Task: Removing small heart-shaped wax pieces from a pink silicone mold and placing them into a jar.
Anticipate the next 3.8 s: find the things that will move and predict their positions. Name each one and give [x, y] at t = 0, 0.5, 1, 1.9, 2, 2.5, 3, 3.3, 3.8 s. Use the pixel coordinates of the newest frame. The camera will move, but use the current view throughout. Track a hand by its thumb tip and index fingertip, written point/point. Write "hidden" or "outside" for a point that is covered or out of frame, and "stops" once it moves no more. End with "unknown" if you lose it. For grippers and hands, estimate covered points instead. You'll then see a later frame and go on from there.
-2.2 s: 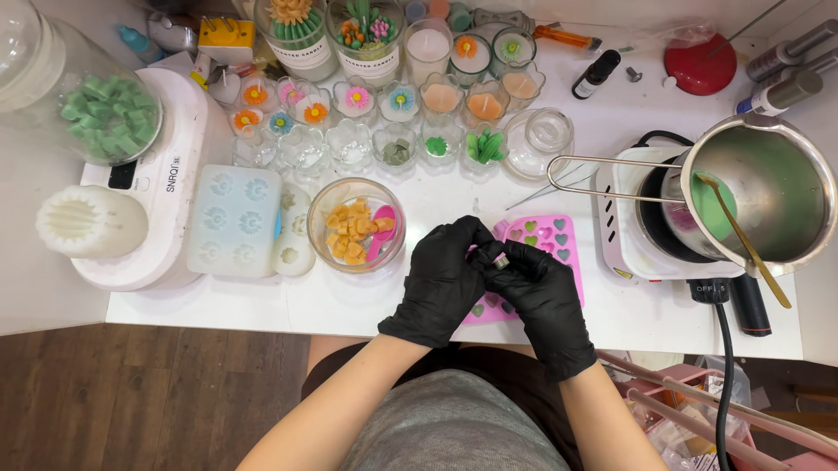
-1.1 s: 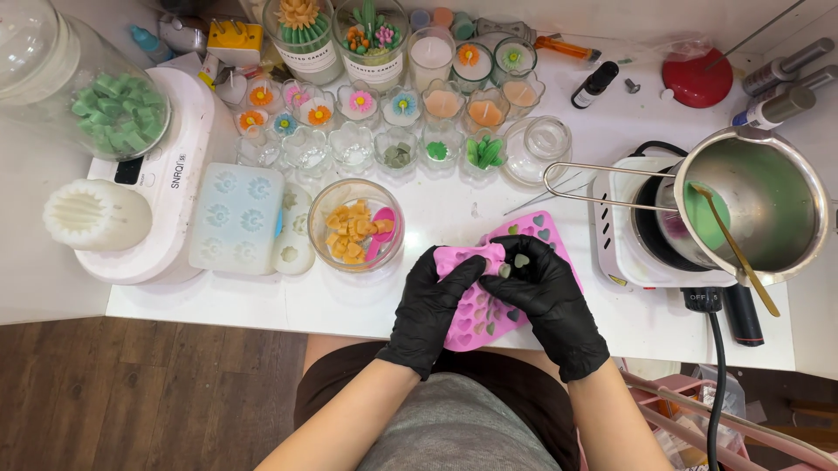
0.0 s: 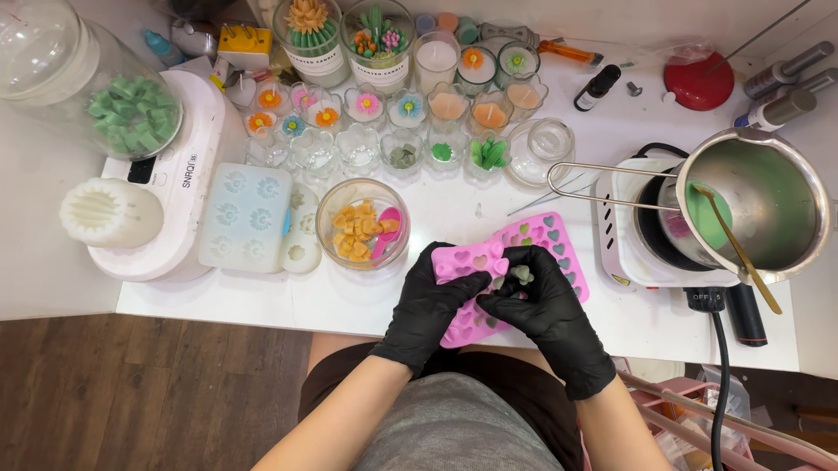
pink silicone heart mold: [505, 275] [506, 272] [504, 269] [488, 274] [491, 280] [488, 271] stops
bunch of gray-green wax hearts: [520, 276] [523, 276] [527, 286] [509, 256] [485, 219] [398, 145] stops
left hand: [483, 282]/[471, 261] [490, 281]/[484, 253] [469, 283]/[449, 247] [465, 280]/[456, 243] [470, 283]/[460, 244] [471, 283]/[467, 241] [478, 294]/[473, 250] [479, 300]/[468, 247] [475, 286]/[465, 253]
right hand: [491, 305]/[499, 261] [500, 292]/[504, 259] [509, 301]/[506, 272] [519, 242]/[505, 231] [492, 200]/[477, 195] [444, 59]/[407, 101] [425, 184]/[407, 172] [425, 193]/[402, 174] [457, 193]/[452, 173]

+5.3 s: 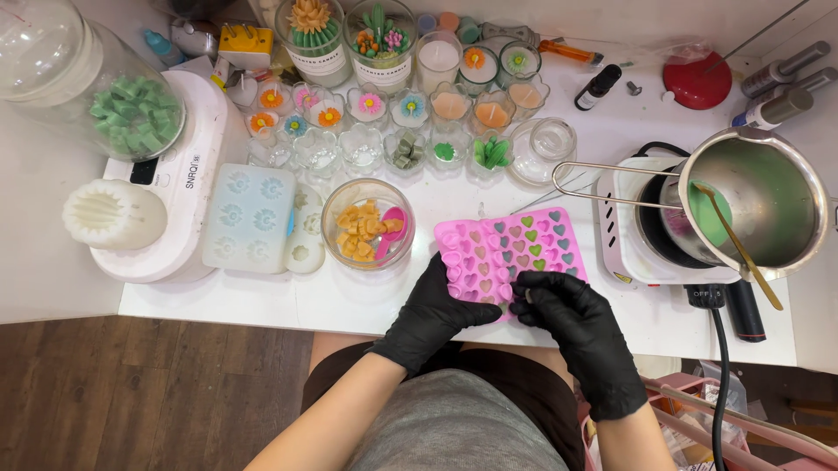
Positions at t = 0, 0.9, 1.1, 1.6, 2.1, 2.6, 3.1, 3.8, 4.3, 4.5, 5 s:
pink silicone heart mold: [508, 264] [509, 255] [508, 255] [488, 259] [481, 268] [490, 264] stops
bunch of gray-green wax hearts: [528, 297] [537, 300] [529, 296] [468, 196] [396, 150] hidden hidden hidden hidden hidden hidden
left hand: [497, 310]/[475, 247] [510, 310]/[490, 253] [504, 310]/[484, 254] [485, 310]/[462, 247] [459, 276]/[453, 247] [446, 273]/[431, 249] [440, 274]/[425, 245] stops
right hand: [534, 300]/[523, 280] [521, 313]/[521, 285] [527, 303]/[520, 284] [461, 211]/[460, 178] [461, 193]/[448, 160] [493, 262]/[473, 233] [490, 261]/[479, 233] [487, 268]/[467, 254] [491, 282]/[468, 272] [477, 284]/[462, 278] [492, 291]/[466, 287]

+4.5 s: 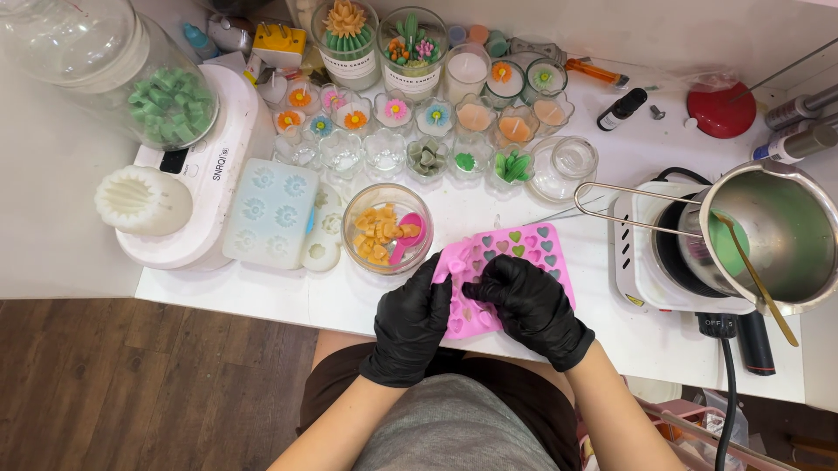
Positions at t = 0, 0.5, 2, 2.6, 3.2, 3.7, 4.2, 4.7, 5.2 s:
left hand: [445, 282]/[440, 255] [443, 285]/[435, 257] [433, 276]/[426, 248] [452, 297]/[442, 281] [433, 290]/[426, 290] [426, 290]/[418, 287] [435, 287]/[427, 277] [435, 291]/[429, 282] [441, 312]/[432, 317]
right hand: [482, 297]/[469, 289] [497, 304]/[472, 298] [491, 309]/[465, 310] [509, 306]/[502, 292] [484, 295]/[451, 275] [456, 296]/[429, 271] [459, 291]/[438, 279] [461, 300]/[444, 293] [470, 327]/[450, 313]

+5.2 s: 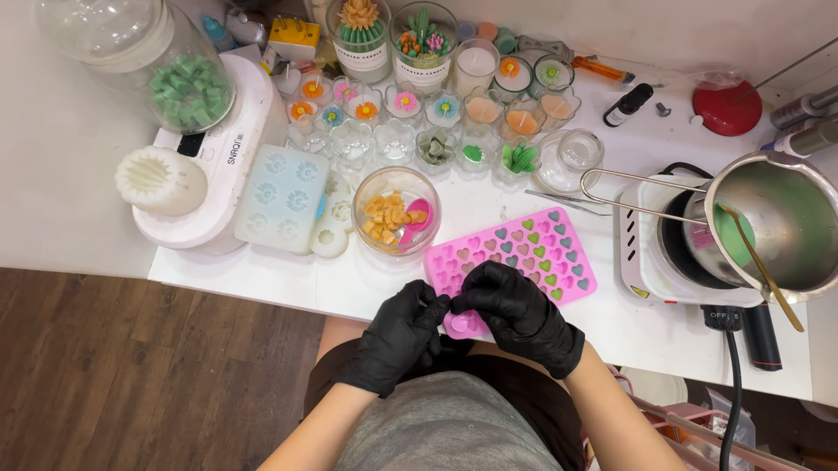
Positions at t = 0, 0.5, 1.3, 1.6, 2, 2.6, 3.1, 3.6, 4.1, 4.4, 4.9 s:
pink silicone heart mold: [511, 268] [508, 271] [502, 275] [505, 274] [510, 284] [510, 284] [509, 282] [507, 284] [508, 282] [513, 279] [507, 287]
bunch of pale pink wax hearts: hidden hidden hidden hidden hidden hidden [519, 280] [515, 288] [519, 301] [519, 302] [534, 283]
left hand: [447, 304]/[438, 309] [441, 291]/[428, 302] [449, 283]/[429, 282] [462, 284]/[440, 262] [471, 279]/[463, 260] [474, 277]/[468, 259] [469, 279]/[464, 265] [474, 282]/[466, 266] [474, 296]/[451, 263] [489, 292]/[466, 269] [480, 311]/[468, 276]
right hand: [475, 318]/[456, 303] [483, 312]/[461, 306] [544, 309]/[520, 298] [544, 309]/[524, 297] [485, 304]/[487, 264] [497, 287]/[491, 261] [491, 304]/[489, 265] [488, 297]/[486, 269] [485, 331]/[489, 283] [494, 314]/[499, 279] [523, 291]/[511, 275]

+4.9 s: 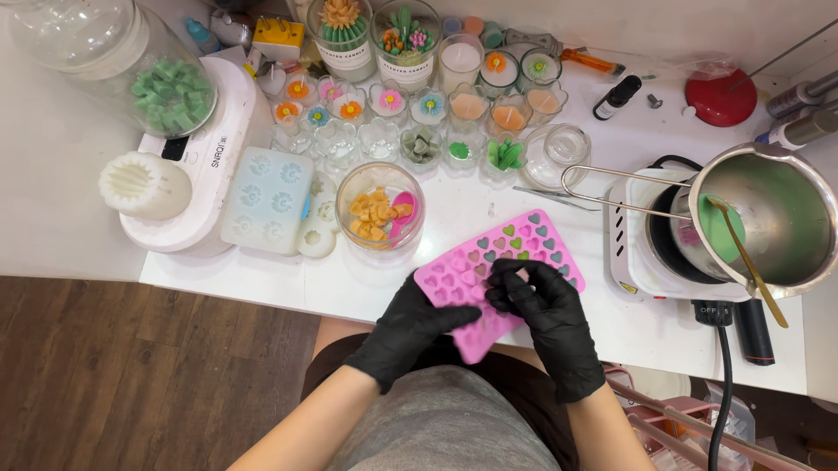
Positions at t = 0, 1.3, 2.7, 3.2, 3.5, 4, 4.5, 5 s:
pink silicone heart mold: [495, 280] [489, 275] [478, 282] [475, 281] [473, 290] [469, 284] [496, 288] [496, 280]
bunch of pale pink wax hearts: [522, 276] [516, 293] [434, 125] [372, 137] stops
left hand: [468, 305]/[457, 271] [459, 320]/[442, 265] [457, 313]/[466, 272] [456, 313]/[467, 274] [445, 332]/[443, 272] [442, 293]/[435, 268] [490, 271]/[495, 238] [515, 264]/[509, 229]
right hand: [512, 284]/[500, 268] [498, 303]/[490, 284] [414, 140]/[412, 122] [376, 115]/[367, 104] [437, 170]/[423, 153] [502, 261]/[518, 224] [524, 290]/[524, 268] [530, 277]/[525, 255]

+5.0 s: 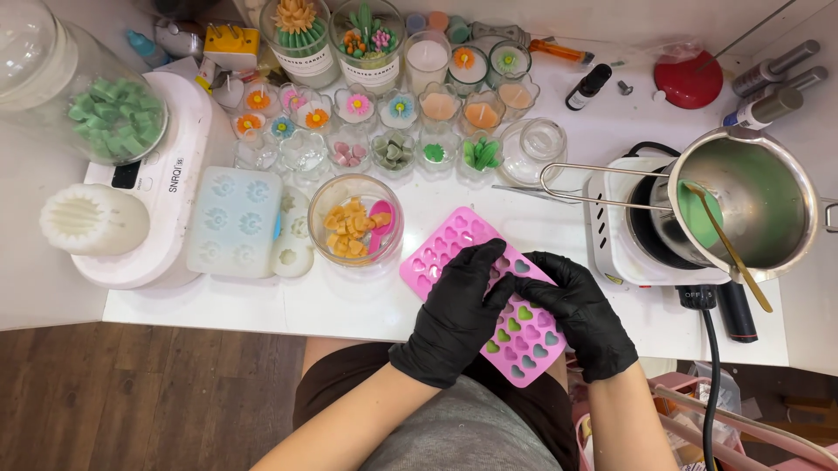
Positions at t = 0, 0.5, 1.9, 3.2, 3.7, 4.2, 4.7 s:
pink silicone heart mold: [487, 296] [491, 301] [493, 303] [500, 280] [496, 272] [506, 269] [497, 270]
bunch of pale pink wax hearts: hidden hidden [481, 270] [348, 147] stops
left hand: [506, 281]/[498, 244] [501, 269]/[500, 244] [496, 275]/[487, 249] [318, 62]/[370, 95] [476, 277]/[490, 250] [507, 268]/[504, 234] [464, 243]/[469, 228]
right hand: [522, 289]/[515, 265] [523, 290]/[511, 260] [516, 288]/[501, 272] [535, 281]/[521, 264] [523, 272]/[517, 244] [529, 264]/[517, 244] [521, 274]/[517, 248]

